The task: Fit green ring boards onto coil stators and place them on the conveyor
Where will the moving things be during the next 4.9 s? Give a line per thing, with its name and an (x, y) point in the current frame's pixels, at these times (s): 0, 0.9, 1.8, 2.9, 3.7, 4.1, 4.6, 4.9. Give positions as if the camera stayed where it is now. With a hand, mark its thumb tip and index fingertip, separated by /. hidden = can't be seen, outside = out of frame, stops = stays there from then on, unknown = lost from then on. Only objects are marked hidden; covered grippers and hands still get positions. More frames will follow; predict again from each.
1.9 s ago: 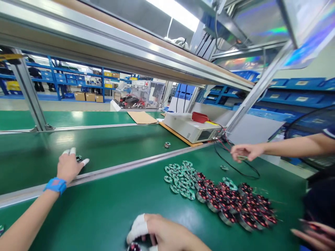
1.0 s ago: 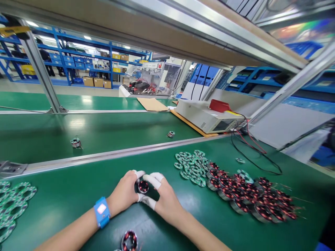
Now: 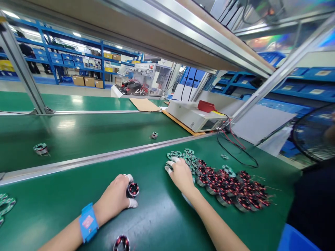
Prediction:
copper coil stator: (133, 189) (132, 188) (131, 187) (133, 187) (135, 189) (63, 144) outside outside
green ring board: (170, 167) (148, 175) (131, 184) (134, 185) (135, 187) (63, 142) outside outside
copper coil stator: (122, 245) (122, 245) (122, 245) (122, 245) hidden hidden (136, 188) (134, 189)
left hand: (131, 199)/(132, 187) (136, 199)/(132, 190) (137, 198)/(132, 192) (132, 197)/(133, 188) (137, 196)/(139, 190) (70, 140)/(69, 141) (131, 200)/(140, 177) (131, 197)/(139, 192)
right hand: (167, 165)/(163, 164) (151, 182)/(148, 174) (137, 192)/(133, 180) (134, 195)/(132, 182) (149, 193)/(143, 194) unknown

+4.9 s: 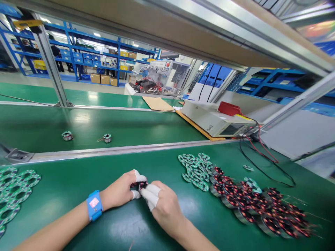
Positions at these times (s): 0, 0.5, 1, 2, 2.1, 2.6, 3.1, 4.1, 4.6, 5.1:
copper coil stator: (142, 186) (142, 185) (141, 186) (141, 187) (141, 186) (141, 185) (142, 185) (97, 136) (86, 138) (86, 138)
green ring board: hidden (182, 157) (137, 172) (136, 181) (137, 180) (139, 179) (139, 180) (97, 134) (86, 135) (86, 135)
copper coil stator: hidden hidden hidden hidden hidden hidden hidden (158, 232) (146, 187) (143, 186)
left hand: (138, 193)/(147, 190) (137, 194)/(143, 185) (142, 171)/(144, 178) (142, 194)/(139, 187) (142, 194)/(139, 187) (140, 193)/(138, 188) (139, 193)/(142, 186) (103, 135)/(99, 135) (142, 196)/(153, 174) (140, 194)/(151, 188)
right hand: (147, 195)/(141, 198) (181, 158)/(175, 154) (147, 171)/(148, 170) (145, 192)/(144, 180) (147, 191)/(144, 180) (144, 192)/(139, 180) (147, 192)/(142, 177) (155, 230)/(144, 233) (148, 196)/(140, 181) (155, 194)/(143, 191)

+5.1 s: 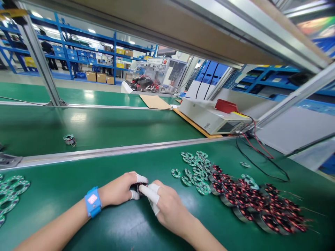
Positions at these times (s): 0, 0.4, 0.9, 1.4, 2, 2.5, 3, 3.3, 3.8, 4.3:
copper coil stator: (140, 188) (141, 187) (141, 188) (140, 186) (141, 188) (138, 187) (138, 185) (140, 185) (140, 186) (148, 188)
green ring board: (176, 173) (176, 173) (176, 173) (176, 173) (151, 174) (141, 185) (141, 183) (141, 183) (140, 184) (147, 184)
left hand: (138, 197)/(149, 190) (138, 196)/(150, 189) (138, 195)/(149, 193) (137, 193)/(146, 189) (145, 177)/(144, 187) (143, 195)/(136, 188) (144, 192)/(136, 189) (144, 192)/(136, 189) (138, 194)/(135, 190) (136, 193)/(144, 197)
right hand: (154, 197)/(140, 194) (146, 194)/(139, 196) (144, 190)/(140, 195) (155, 194)/(150, 187) (149, 182)/(147, 171) (142, 191)/(139, 178) (142, 190)/(138, 177) (142, 190)/(140, 178) (139, 193)/(136, 181) (144, 194)/(138, 181)

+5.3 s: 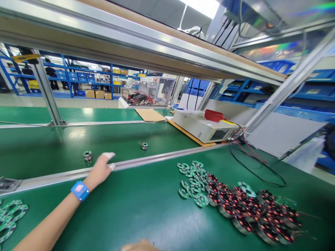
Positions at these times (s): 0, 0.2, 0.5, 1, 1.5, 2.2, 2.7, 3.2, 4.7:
copper coil stator: hidden hidden outside (144, 207) (139, 200) (139, 200) (137, 201) (137, 201) (136, 197)
green ring board: hidden hidden hidden hidden hidden hidden (183, 179) (140, 192) (138, 196)
left hand: (111, 165)/(113, 157) (126, 192)/(136, 186) (124, 220)/(143, 208) (126, 228)/(141, 200) (135, 211)/(146, 195) (136, 210)/(146, 199) (119, 201)/(140, 204) (139, 188)/(137, 198) (141, 209)/(134, 204)

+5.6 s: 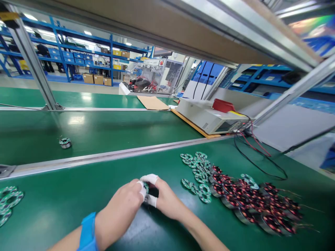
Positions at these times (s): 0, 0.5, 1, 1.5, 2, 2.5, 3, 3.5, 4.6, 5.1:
copper coil stator: (145, 190) (147, 189) (96, 142) (65, 149) stops
green ring board: (145, 187) (148, 186) (96, 140) (53, 147) (53, 147) (53, 147) (53, 147) (53, 147) (53, 147) hidden
copper coil stator: hidden hidden hidden (143, 190) (140, 191) (143, 192) (141, 191) (138, 191) (148, 194) (153, 195)
green ring board: hidden (186, 184) (186, 184) (186, 184) (186, 184) (186, 183) (150, 189) (151, 181) (148, 189) (151, 191)
left hand: (137, 194)/(143, 198) (140, 198)/(145, 202) (102, 141)/(100, 139) (138, 200)/(148, 172) (138, 195)/(149, 189) (132, 193)/(147, 180) (147, 185)/(144, 197) (147, 201)/(142, 187) (138, 196)/(144, 200) (139, 199)/(147, 200)
right hand: (144, 197)/(139, 183) (154, 197)/(146, 188) unknown

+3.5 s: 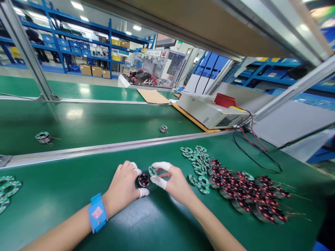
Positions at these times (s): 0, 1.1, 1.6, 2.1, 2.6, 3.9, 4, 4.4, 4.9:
copper coil stator: (143, 181) (155, 184) (159, 185) (98, 162) (38, 138) stops
green ring board: (153, 172) (151, 179) (155, 181) (103, 161) (36, 135) stops
green ring board: hidden (194, 179) (194, 179) (194, 179) (194, 179) (179, 184) stops
left hand: (148, 191)/(143, 178) (139, 186)/(145, 190) (140, 190)/(147, 190) unknown
right hand: (151, 177)/(150, 168) (145, 188)/(143, 173) (156, 188)/(150, 176) unknown

